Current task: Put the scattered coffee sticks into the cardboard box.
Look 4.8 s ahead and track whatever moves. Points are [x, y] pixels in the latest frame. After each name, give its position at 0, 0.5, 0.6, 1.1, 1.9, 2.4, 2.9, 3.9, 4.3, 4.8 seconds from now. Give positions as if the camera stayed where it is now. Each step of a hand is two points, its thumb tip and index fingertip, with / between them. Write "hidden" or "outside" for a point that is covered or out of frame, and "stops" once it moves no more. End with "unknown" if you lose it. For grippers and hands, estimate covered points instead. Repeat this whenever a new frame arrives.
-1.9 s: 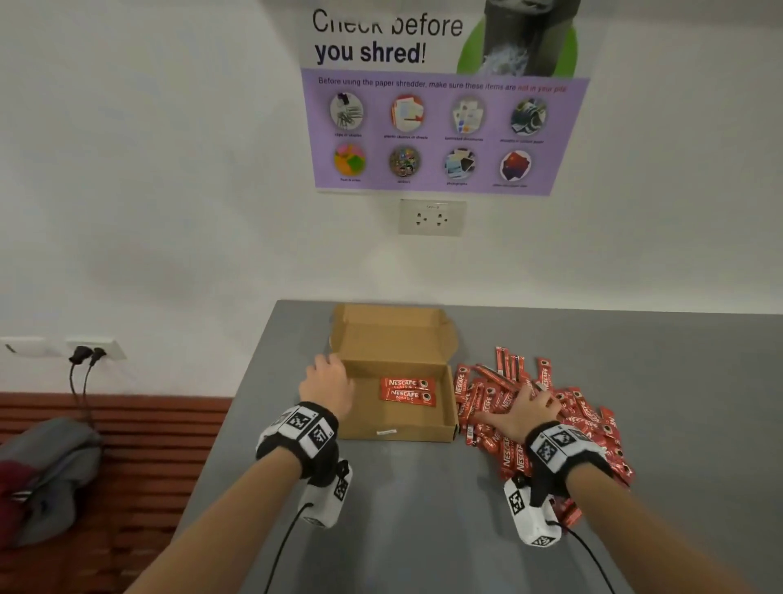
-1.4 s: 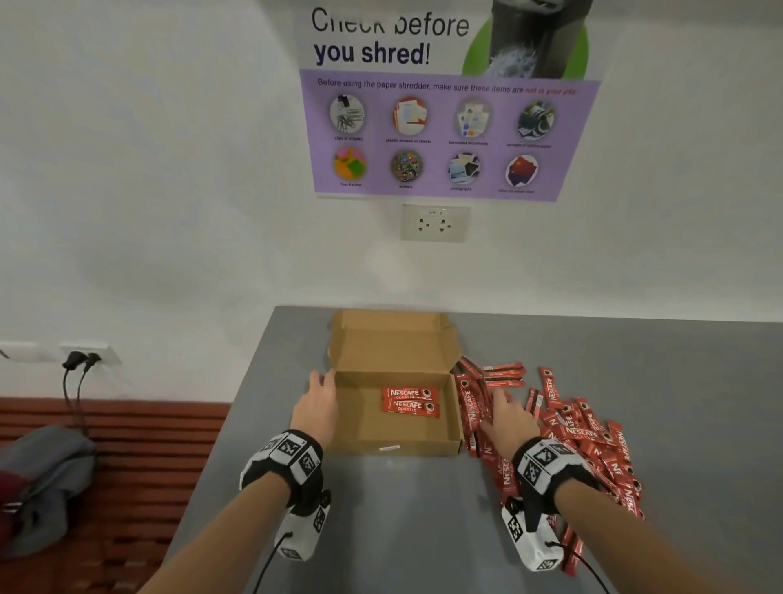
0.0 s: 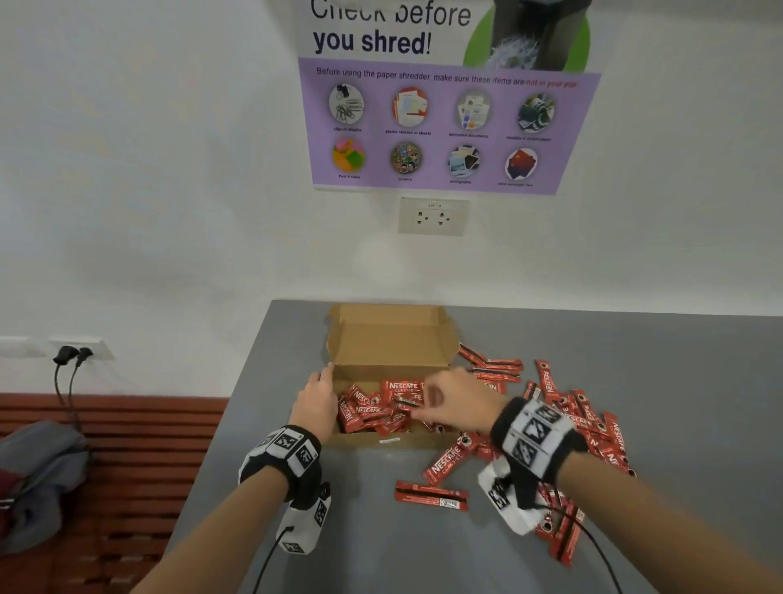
red coffee stick: [431, 495] [421, 492] [420, 483] hidden hidden hidden hidden hidden hidden hidden
handful of red coffee sticks: hidden hidden hidden hidden [492, 409] [454, 338] [370, 392] hidden hidden hidden
right hand: [411, 410]/[425, 406] [431, 495]/[431, 479] [426, 485]/[429, 478] [456, 381]/[477, 357] [486, 431]/[490, 395] [450, 355]/[444, 333] [365, 410]/[364, 384] [493, 516]/[488, 436] [526, 456]/[538, 422] [480, 459]/[514, 427]

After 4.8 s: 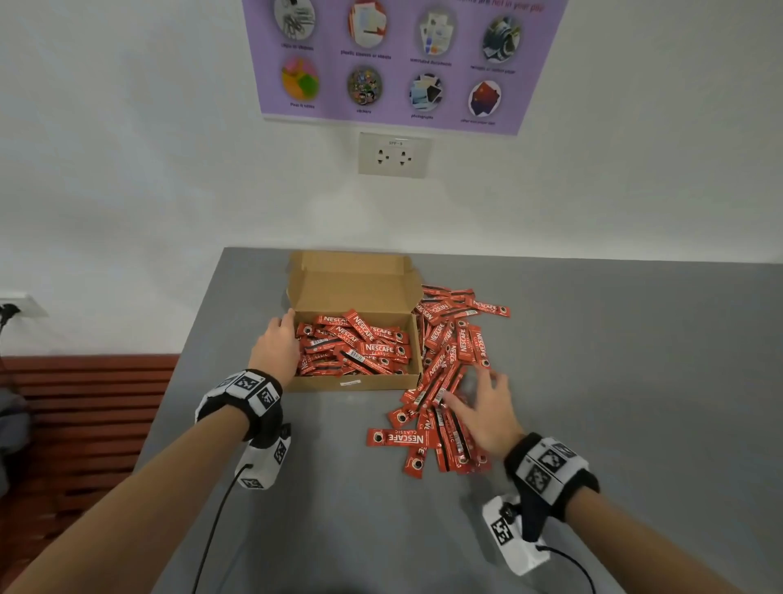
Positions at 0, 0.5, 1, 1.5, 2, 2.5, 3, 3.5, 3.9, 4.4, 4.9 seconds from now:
handful of red coffee sticks: hidden [429, 381] [437, 296] [385, 353] hidden hidden hidden hidden hidden hidden hidden
handful of red coffee sticks: [455, 441] [455, 441] [455, 441] [455, 441] [448, 455] [458, 370] [374, 342] hidden hidden hidden hidden
red coffee stick: hidden [412, 442] [412, 442] [412, 442] [412, 442] [412, 442] [412, 442] [412, 442] [440, 431] hidden hidden
red coffee stick: hidden hidden hidden [403, 394] [403, 394] [403, 394] [403, 394] [403, 394] [403, 394] [398, 408] [375, 396]
right hand: [439, 392]/[470, 363] [416, 402]/[417, 376] [429, 313]/[426, 305] [396, 375]/[394, 333] [415, 478]/[432, 398] [446, 373]/[437, 357] [365, 348]/[369, 295] [398, 423]/[414, 404] [409, 413]/[410, 402] [405, 403]/[385, 400] [378, 396]/[380, 390]

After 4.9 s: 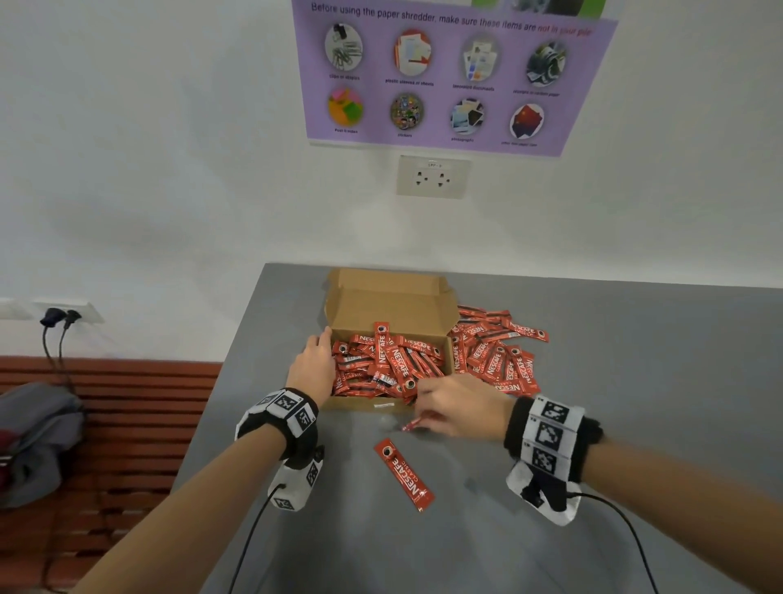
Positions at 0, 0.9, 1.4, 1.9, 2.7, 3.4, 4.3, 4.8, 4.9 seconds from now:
red coffee stick: [405, 474] [379, 372] hidden hidden hidden hidden hidden hidden hidden
handful of red coffee sticks: [497, 366] [497, 366] [488, 364] [470, 367] [390, 349] hidden hidden hidden hidden
handful of red coffee sticks: hidden [491, 324] [491, 324] [491, 324] [491, 324] [491, 324] [476, 330] [470, 366] [467, 372]
right hand: [413, 420]/[414, 413] [368, 380]/[371, 368] [473, 362]/[510, 337] [457, 375]/[464, 361] [375, 361]/[375, 351] [469, 415]/[475, 392] [468, 326]/[499, 299] [445, 347]/[447, 317] [450, 347]/[446, 325]

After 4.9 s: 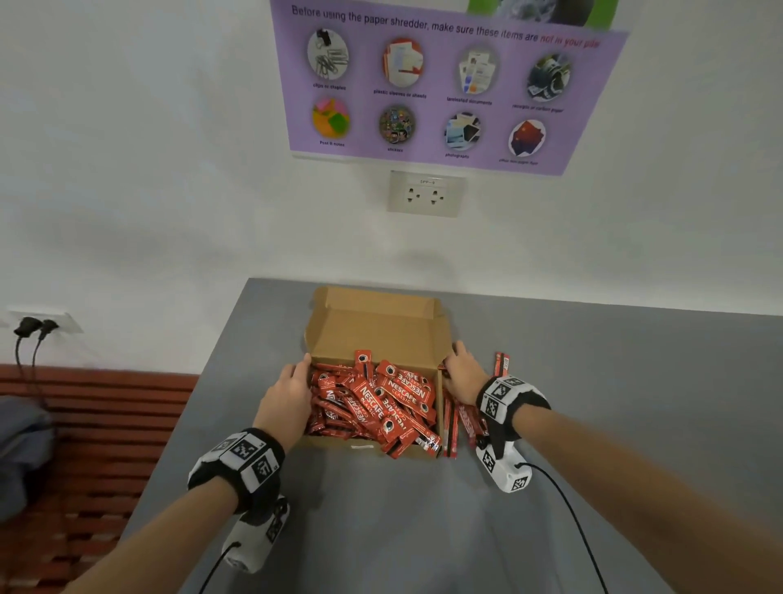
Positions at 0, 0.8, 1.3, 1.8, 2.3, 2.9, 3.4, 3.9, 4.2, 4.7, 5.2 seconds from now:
open cardboard box: [376, 371] [376, 371] [376, 371] [376, 371] [376, 371] [376, 371] [376, 371] [376, 371] [378, 374] [369, 403] [366, 429]
handful of red coffee sticks: [458, 404] [358, 363] hidden hidden hidden hidden hidden hidden hidden hidden hidden
red coffee stick: hidden [406, 459] [406, 459] [445, 506] [431, 466] [361, 376] hidden hidden hidden hidden hidden
few red coffee sticks: hidden hidden [461, 447] [459, 452] [479, 390] hidden hidden hidden hidden hidden hidden
red coffee stick: [500, 365] [500, 365] [500, 365] [500, 365] [500, 365] [495, 372] [473, 351] [445, 397] hidden hidden hidden
left hand: [305, 381]/[305, 354] [307, 381]/[307, 353] [307, 375]/[307, 353] [445, 524]/[430, 484] [422, 470]/[423, 448] [356, 376]/[361, 373] [401, 452]/[408, 433] [305, 375]/[296, 349] [304, 382]/[314, 365] [302, 412]/[309, 396] [292, 447]/[301, 427]
right hand: [440, 375]/[437, 350] [363, 370]/[358, 354] [443, 408]/[456, 387] [440, 452]/[458, 426] [478, 393]/[479, 385] [477, 359]/[491, 345] [463, 340]/[471, 329] [445, 383]/[453, 376] [419, 400]/[420, 395] [424, 476]/[424, 436] [424, 445]/[425, 438]

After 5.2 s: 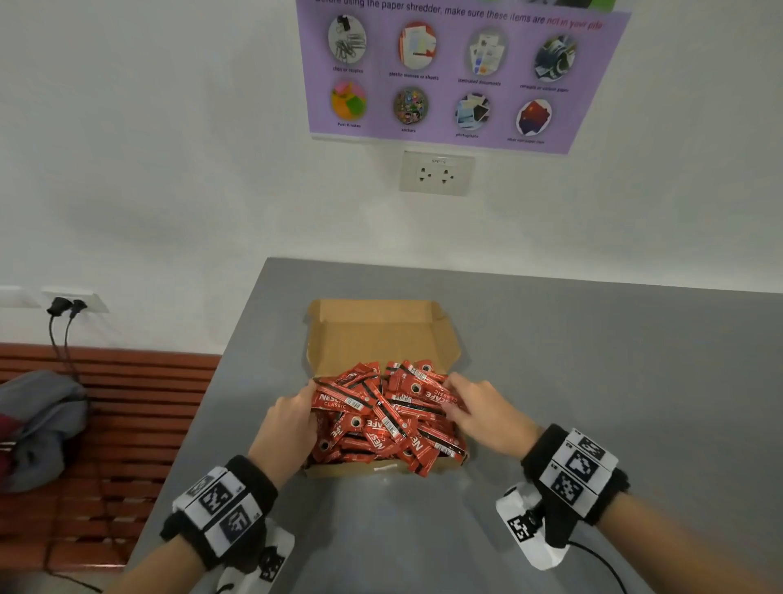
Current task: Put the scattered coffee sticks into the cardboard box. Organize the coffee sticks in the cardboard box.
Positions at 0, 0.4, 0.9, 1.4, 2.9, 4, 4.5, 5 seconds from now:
red coffee stick: hidden hidden hidden hidden [220, 386] [239, 417] hidden hidden
red coffee stick: hidden hidden hidden hidden hidden [285, 398] [300, 383] hidden
left hand: [317, 402]/[324, 386] [319, 363]/[314, 342] [376, 435]/[411, 374] [376, 429]/[397, 392] [368, 318]/[359, 322] [258, 421]/[254, 354] [299, 387]/[288, 384] [322, 377]/[318, 355]
right hand: [438, 401]/[438, 396] [411, 347]/[413, 348] [415, 422]/[404, 370] [407, 360]/[398, 341] [411, 345]/[412, 344] [421, 375]/[417, 371] [423, 376]/[417, 373] [431, 381]/[424, 377]

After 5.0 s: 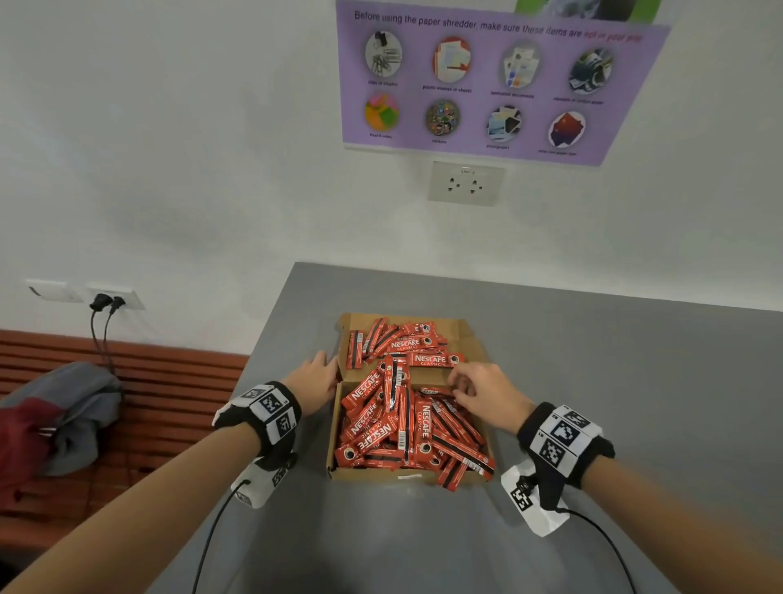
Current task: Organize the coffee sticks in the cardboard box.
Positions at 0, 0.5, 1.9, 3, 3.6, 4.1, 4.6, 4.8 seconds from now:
handful of red coffee sticks: hidden hidden hidden [406, 406] [409, 408] [413, 375] [414, 336] [424, 343]
left hand: [345, 381]/[341, 359] [334, 380]/[338, 360] [360, 373]/[362, 369] [408, 423]/[379, 373] [397, 414]/[389, 383] [399, 389]/[399, 380] [406, 332]/[399, 325] [414, 339]/[411, 324]
right hand: [453, 390]/[446, 386] [455, 393]/[449, 392] [491, 408]/[472, 403] [402, 450]/[424, 385] [404, 445]/[419, 387] [423, 393]/[421, 344] [429, 364]/[418, 335] [445, 364]/[438, 349]

